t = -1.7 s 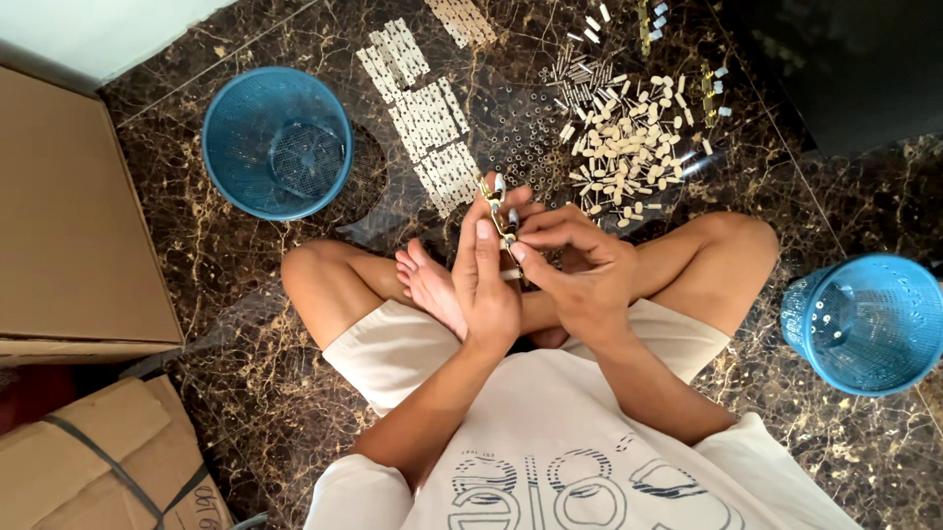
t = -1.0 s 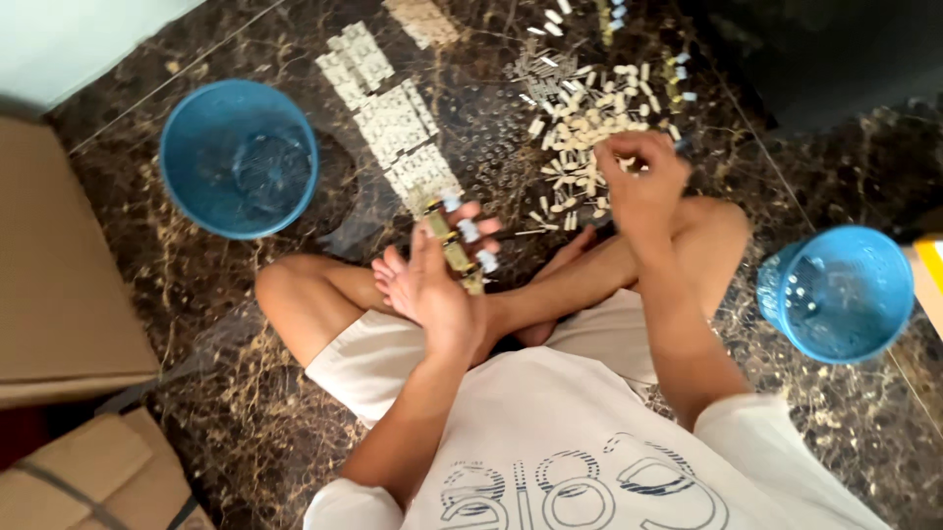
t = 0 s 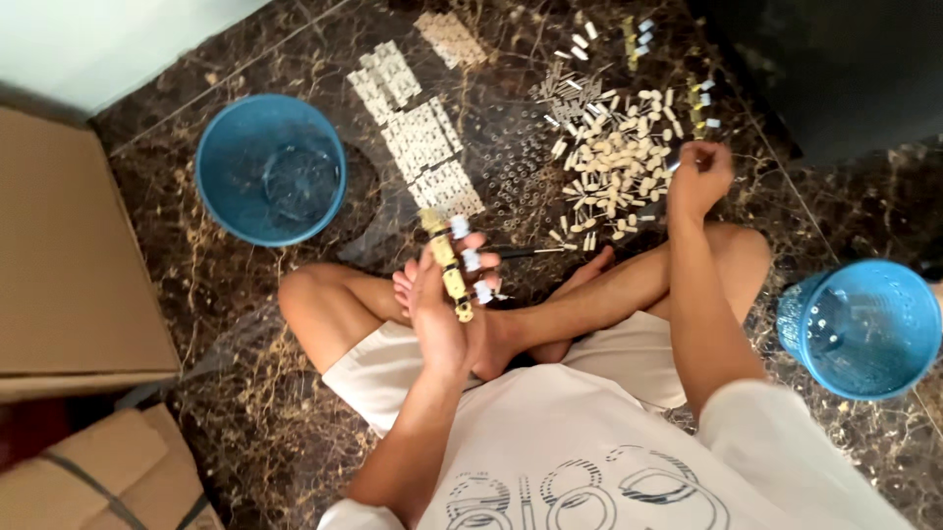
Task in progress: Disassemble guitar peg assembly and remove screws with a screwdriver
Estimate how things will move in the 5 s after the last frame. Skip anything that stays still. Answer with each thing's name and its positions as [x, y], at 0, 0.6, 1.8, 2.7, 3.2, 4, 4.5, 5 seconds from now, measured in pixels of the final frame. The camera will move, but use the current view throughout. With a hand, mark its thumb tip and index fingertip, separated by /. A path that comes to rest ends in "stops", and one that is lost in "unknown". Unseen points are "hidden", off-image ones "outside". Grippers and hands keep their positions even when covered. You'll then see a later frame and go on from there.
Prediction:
gold guitar tuner plate with white knobs: [446, 265] [496, 269] [464, 271] [447, 263] [453, 259] [449, 274] [461, 265] [487, 273]
black-handled screwdriver: [523, 250] [523, 250] [523, 250] [585, 258] [680, 270] [608, 305] [598, 323] [572, 325]
left hand: [438, 255]/[453, 237] [487, 256]/[497, 247] [452, 258]/[480, 261] [426, 257]/[468, 234] [470, 273]/[472, 238] [477, 288]/[464, 254] [483, 275]/[486, 242] [469, 269]/[503, 262]
right hand: [693, 147]/[692, 145] [494, 214]/[468, 226] [687, 179]/[695, 175] [513, 262]/[509, 244] [702, 277]/[800, 198] [614, 300]/[704, 256] [659, 317]/[696, 289] [774, 249]/[698, 299]

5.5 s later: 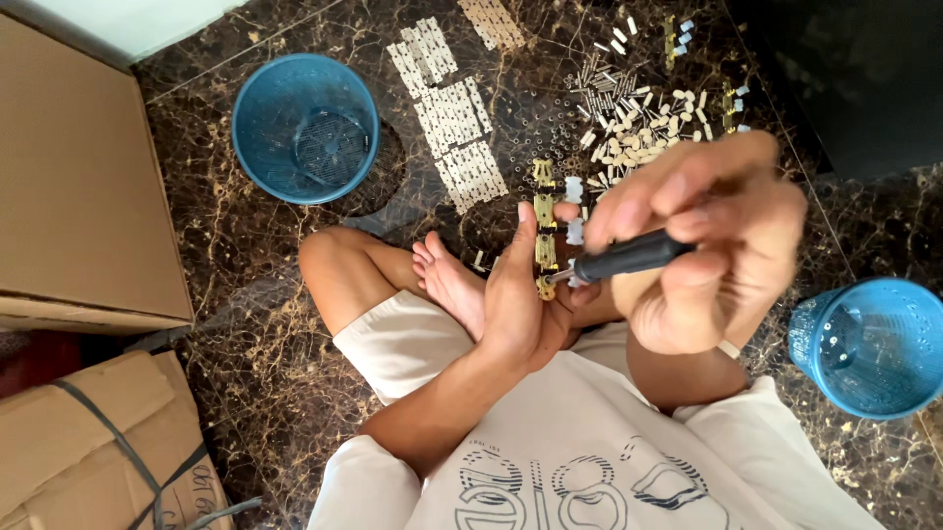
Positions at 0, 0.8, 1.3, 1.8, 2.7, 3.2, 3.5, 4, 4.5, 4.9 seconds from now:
gold guitar tuner plate with white knobs: [545, 230] [525, 208] [529, 201] [525, 198] [517, 197] [517, 196] [517, 196] [521, 195] stops
black-handled screwdriver: [619, 259] [598, 249] [592, 237] [599, 234] [596, 233] [592, 231] [588, 229] [586, 232] [588, 234] [586, 254]
left hand: [524, 205]/[573, 213] [499, 185]/[555, 187] [508, 178]/[565, 179] [503, 176]/[563, 174] [496, 175]/[554, 170] [495, 174]/[554, 170] [496, 172]/[556, 165] stops
right hand: [693, 258]/[683, 230] [655, 251]/[642, 204] [573, 263]/[651, 177] [590, 241]/[676, 159] [666, 220]/[679, 164] [650, 214]/[673, 153] [662, 209]/[696, 156] [648, 214]/[654, 139] [649, 205]/[652, 128] [591, 215]/[672, 164]

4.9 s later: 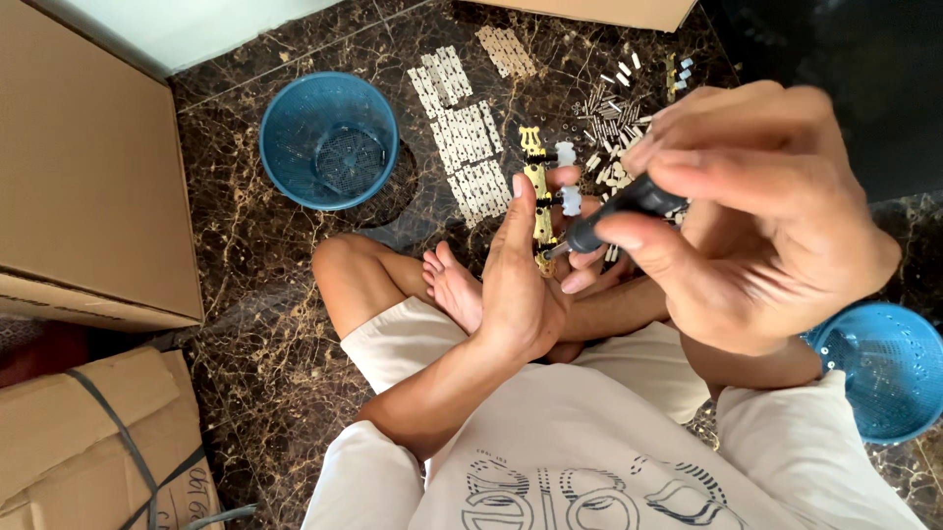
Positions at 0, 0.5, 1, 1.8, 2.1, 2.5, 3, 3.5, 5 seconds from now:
gold guitar tuner plate with white knobs: [538, 202] [537, 201] [537, 205] [497, 213] [487, 209] [499, 212] [514, 217] [531, 213] [462, 219]
black-handled screwdriver: [616, 212] [618, 215] [603, 221] [552, 266] stops
left hand: [518, 181]/[573, 176] [517, 180]/[572, 174] [518, 185]/[559, 219] [474, 198]/[523, 186] [466, 200]/[511, 182] [483, 215]/[523, 190] [503, 227]/[530, 197] [524, 226]/[549, 198] [441, 211]/[487, 200]
right hand: [607, 213]/[680, 164] [601, 232]/[692, 159] [642, 230]/[630, 167] [547, 254]/[555, 250] [567, 209]/[572, 208] [547, 271]/[550, 261] [558, 262]/[557, 268] [570, 260]/[573, 270] [729, 177]/[724, 188]

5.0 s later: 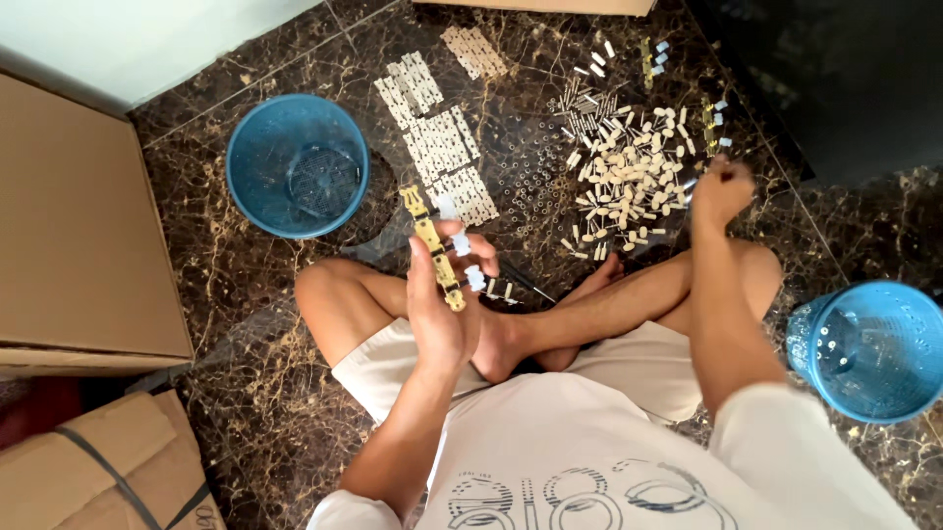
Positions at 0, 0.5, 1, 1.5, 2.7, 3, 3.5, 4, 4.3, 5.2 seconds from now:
gold guitar tuner plate with white knobs: [433, 249] [528, 248] [452, 253] [447, 249] [465, 262] [473, 262] [518, 278] [551, 325] [553, 333] [488, 256]
left hand: [410, 243]/[457, 225] [518, 254]/[555, 252] [436, 247]/[468, 244] [431, 249]/[463, 247] [452, 259]/[478, 260] [460, 257]/[486, 262] [506, 287]/[528, 290] [537, 330]/[549, 321] [539, 346]/[551, 327] [496, 299]/[512, 259]
right hand: [713, 162]/[709, 173] [522, 232]/[514, 245] [601, 218]/[595, 206] [724, 184]/[727, 191] [704, 215]/[708, 212] [732, 161]/[732, 164] [545, 273]/[544, 271] [590, 324]/[561, 322] [579, 310]/[568, 346] [555, 262]/[541, 257]

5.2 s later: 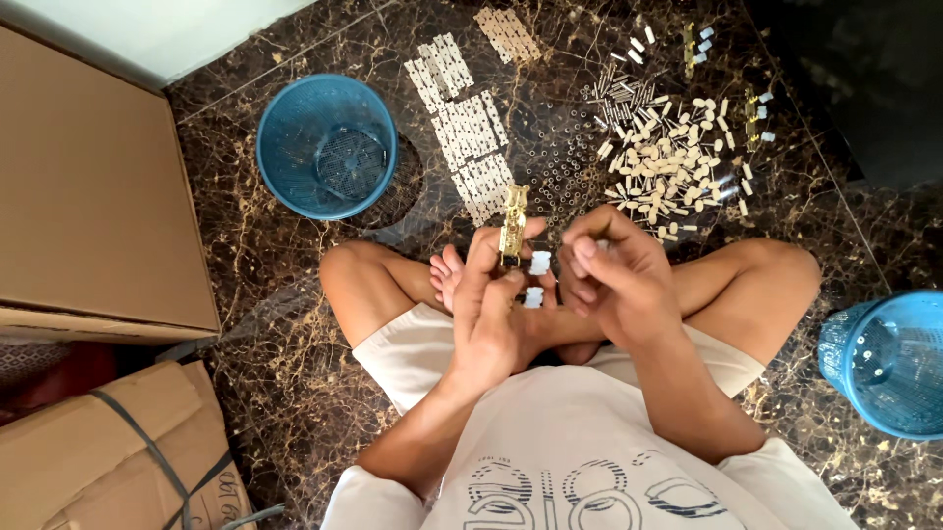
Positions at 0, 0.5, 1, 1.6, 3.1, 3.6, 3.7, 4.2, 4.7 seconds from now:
gold guitar tuner plate with white knobs: [513, 236] [542, 239] [549, 238] [598, 238] [552, 185] [556, 187] [553, 189] [532, 184] [539, 189]
left hand: [518, 279]/[538, 240] [534, 273]/[535, 226] [540, 269]/[548, 223] [523, 262]/[540, 225] [536, 250]/[542, 240] [542, 254]/[542, 237] [542, 258]/[541, 237] stops
right hand: [582, 244]/[567, 239] [562, 250]/[553, 267] [558, 249]/[562, 285] [605, 241]/[607, 255] [562, 225]/[562, 247] [567, 226]/[574, 261] [567, 233]/[575, 264] [617, 191]/[617, 212] [631, 169]/[625, 223]

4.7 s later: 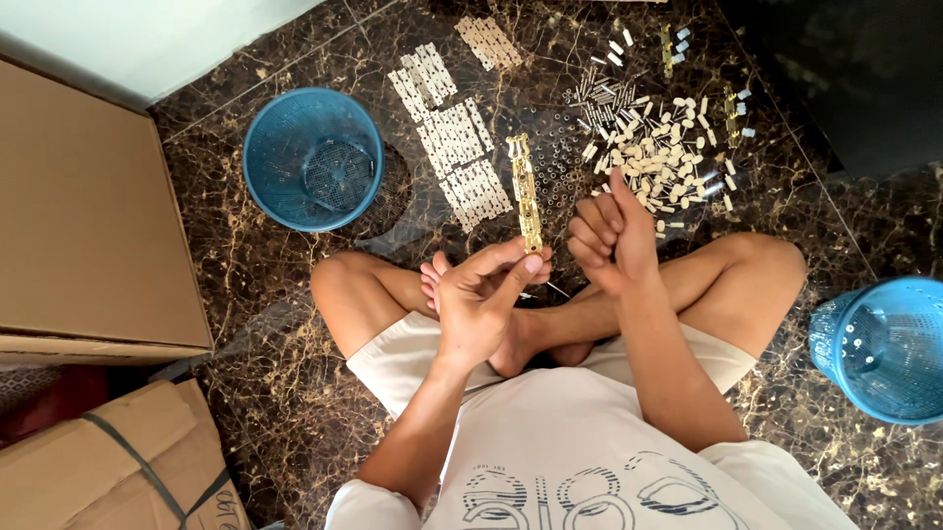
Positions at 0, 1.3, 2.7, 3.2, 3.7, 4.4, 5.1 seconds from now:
gold guitar tuner plate with white knobs: [525, 194] [740, 167] [750, 195] stops
black-handled screwdriver: [548, 284] [548, 284] [548, 284] [548, 284] [548, 284] [583, 264] [658, 218]
gold guitar tuner plate with white knobs: [519, 289] [519, 289] [519, 289] [518, 295] [520, 283] [449, 295] [483, 287]
left hand: [536, 264]/[533, 242] [472, 273]/[474, 270] [479, 286]/[481, 276] [483, 290]/[488, 281] [487, 278]/[490, 268] [456, 272]/[453, 278] [447, 239]/[476, 256]
right hand: [615, 171]/[611, 224] [741, 182]/[760, 189] [806, 209]/[799, 204] unknown

